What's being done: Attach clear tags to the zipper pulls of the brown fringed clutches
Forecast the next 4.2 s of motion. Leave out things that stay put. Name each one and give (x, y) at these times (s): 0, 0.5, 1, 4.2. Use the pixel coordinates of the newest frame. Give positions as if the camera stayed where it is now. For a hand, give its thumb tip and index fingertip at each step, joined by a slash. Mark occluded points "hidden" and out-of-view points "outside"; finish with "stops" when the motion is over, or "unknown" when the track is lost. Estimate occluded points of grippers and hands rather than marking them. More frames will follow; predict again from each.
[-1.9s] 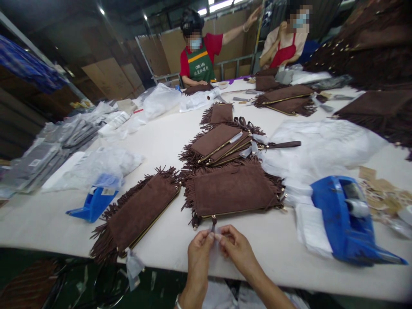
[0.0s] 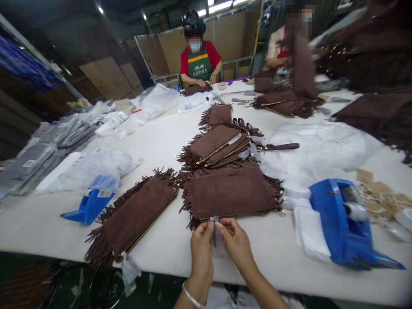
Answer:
small clear plastic tag sleeve: (217, 234) (217, 234) (215, 230) (208, 233)
right hand: (220, 224)/(221, 224) (218, 222)/(218, 223) (216, 223)/(216, 227) (403, 290)/(404, 300)

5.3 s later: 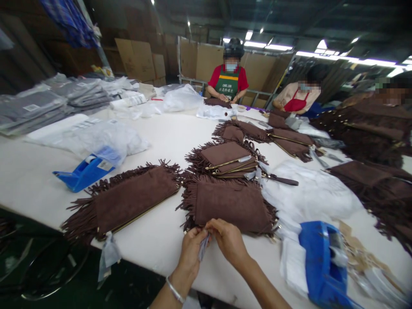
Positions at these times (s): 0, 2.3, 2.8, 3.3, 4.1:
small clear plastic tag sleeve: (203, 245) (212, 242) (212, 249) (213, 246) (217, 248)
right hand: (215, 229)/(207, 231) (221, 241)/(216, 236) (215, 241)/(213, 238) (214, 241)/(213, 236) (217, 243)/(217, 238)

